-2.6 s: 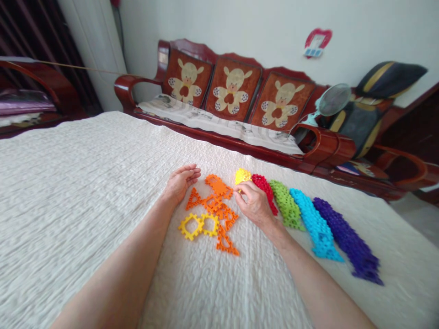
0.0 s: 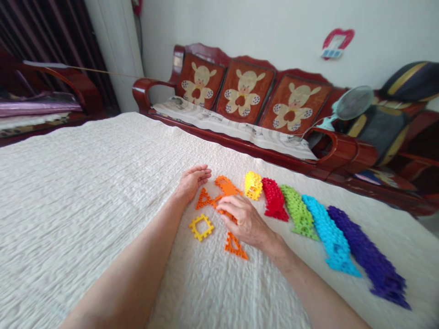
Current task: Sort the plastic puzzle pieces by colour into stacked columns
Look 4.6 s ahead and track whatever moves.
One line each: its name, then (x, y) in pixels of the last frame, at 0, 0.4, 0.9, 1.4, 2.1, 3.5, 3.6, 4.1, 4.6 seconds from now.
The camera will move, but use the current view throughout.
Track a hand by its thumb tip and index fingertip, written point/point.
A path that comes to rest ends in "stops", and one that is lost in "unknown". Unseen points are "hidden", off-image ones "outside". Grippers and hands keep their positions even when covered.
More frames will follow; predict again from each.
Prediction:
yellow square frame piece: (202, 228) (202, 228) (199, 228) (199, 229) (254, 190) stops
left hand: (205, 172)/(207, 168) (206, 172)/(206, 168) (204, 172)/(206, 168) (205, 173)/(207, 169) (205, 174)/(207, 169) (215, 187)/(224, 177) (214, 188)/(224, 178) (212, 186)/(221, 180) (209, 188)/(220, 186)
right hand: (223, 214)/(215, 210) (204, 238)/(199, 230) (203, 230)/(201, 232) (206, 224)/(208, 223) (259, 188)/(258, 190) (218, 195)/(224, 182) (217, 196)/(222, 182) (215, 196)/(221, 181) (213, 203)/(217, 192)

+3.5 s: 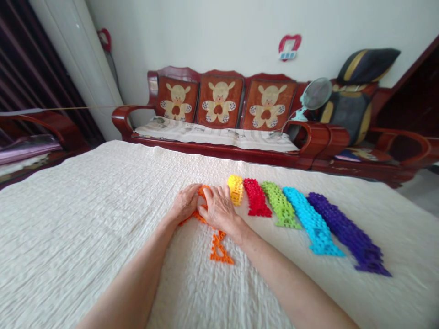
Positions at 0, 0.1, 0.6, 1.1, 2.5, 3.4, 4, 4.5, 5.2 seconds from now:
solid orange square piece: hidden hidden hidden hidden hidden (242, 264) (244, 271) (246, 282) (248, 291)
orange triangle piece: (184, 220) (184, 220) (186, 219) (186, 220) (216, 277) (222, 291) (222, 292) (218, 302) (215, 307)
orange triangle piece: (219, 251) (219, 251) (219, 251) (219, 251) (240, 301) (249, 321) (251, 325) outside outside
left hand: (197, 198)/(204, 187) (197, 199)/(204, 187) (195, 198)/(202, 190) (192, 200)/(203, 196) (222, 227)/(230, 220) (219, 230)/(230, 226) (221, 228)/(232, 222) (230, 233)/(239, 229) (218, 221)/(224, 213)
right hand: (200, 205)/(204, 191) (199, 206)/(203, 192) (197, 207)/(201, 191) (195, 214)/(199, 203) (233, 251)/(233, 241) (251, 258)/(247, 245) (257, 258)/(248, 247) (254, 259)/(246, 245) (260, 261)/(254, 249)

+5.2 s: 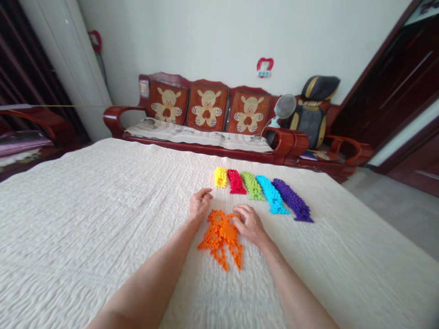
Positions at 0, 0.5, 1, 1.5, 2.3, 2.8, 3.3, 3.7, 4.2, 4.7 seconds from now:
orange square frame piece: (235, 219) (236, 215) (236, 215) (234, 213) (221, 199) stops
orange square frame piece: hidden hidden hidden hidden (219, 220) (219, 220) (219, 220) (219, 219) (223, 216) (234, 212)
left hand: (208, 195)/(212, 191) (207, 195)/(212, 191) (205, 194)/(210, 190) (205, 194)/(209, 189) (201, 191)/(205, 187) stops
right hand: (237, 218)/(232, 212) (238, 212)/(234, 209) (237, 211)/(234, 207) (236, 210)/(234, 208) (226, 196)/(225, 193) (226, 204)/(218, 193) (224, 202)/(220, 195) (218, 216)/(213, 211) (221, 213)/(220, 209) (239, 217)/(228, 208)

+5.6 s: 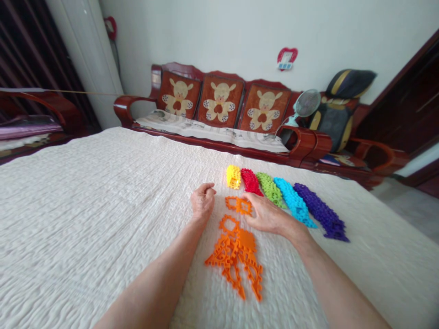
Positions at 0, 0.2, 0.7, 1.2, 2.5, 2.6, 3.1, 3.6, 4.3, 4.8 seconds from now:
orange square frame piece: (244, 207) (234, 202) (234, 201) (233, 198) (233, 198) (233, 198) (233, 198) hidden hidden hidden
orange square frame piece: (229, 225) (229, 225) (229, 225) (229, 225) (231, 222) (231, 223) (234, 224) (234, 201) stops
right hand: (244, 215)/(237, 200) (240, 209)/(229, 194) (237, 208)/(230, 195) (238, 212)/(233, 206) (231, 222)/(233, 216) (230, 224)/(232, 216) (235, 233)/(227, 221) (235, 209)/(230, 197) (235, 200)/(234, 189) (247, 221)/(240, 210)

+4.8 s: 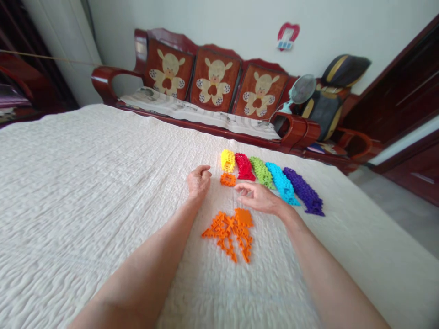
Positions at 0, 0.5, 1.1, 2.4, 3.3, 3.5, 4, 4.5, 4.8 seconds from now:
solid orange square piece: (244, 218) (242, 218) (227, 185) (228, 182) hidden hidden hidden hidden hidden
orange square frame piece: (228, 225) (228, 225) (228, 225) (224, 225) (227, 182) stops
right hand: (240, 199)/(234, 190) (250, 227)/(237, 210) (229, 192)/(224, 176) (229, 220)/(227, 219) (234, 183)/(230, 178) (235, 182)/(231, 176) (236, 182)/(231, 175) (241, 220)/(239, 218) (240, 217)/(239, 220)

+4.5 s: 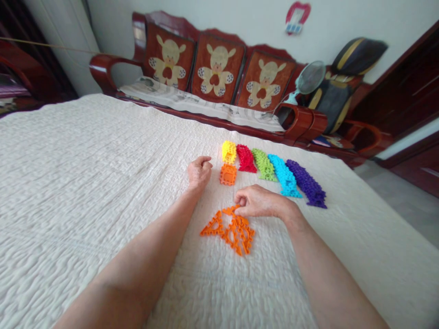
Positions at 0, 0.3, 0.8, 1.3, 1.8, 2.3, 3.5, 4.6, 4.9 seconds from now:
orange triangle piece: (233, 213) (233, 213) (235, 203) (228, 177) (226, 178) (228, 179) (229, 180) hidden hidden
orange triangle piece: (214, 226) (214, 226) (214, 226) (214, 226) (214, 226) (214, 226) (211, 230) (226, 178) (226, 179)
right hand: (241, 211)/(239, 209) (240, 208)/(239, 211) (237, 199)/(236, 200) (235, 179)/(230, 176) (233, 180)/(226, 176) (238, 179)/(234, 174) (219, 235)/(212, 230) (236, 184)/(229, 175) (237, 182)/(232, 175)

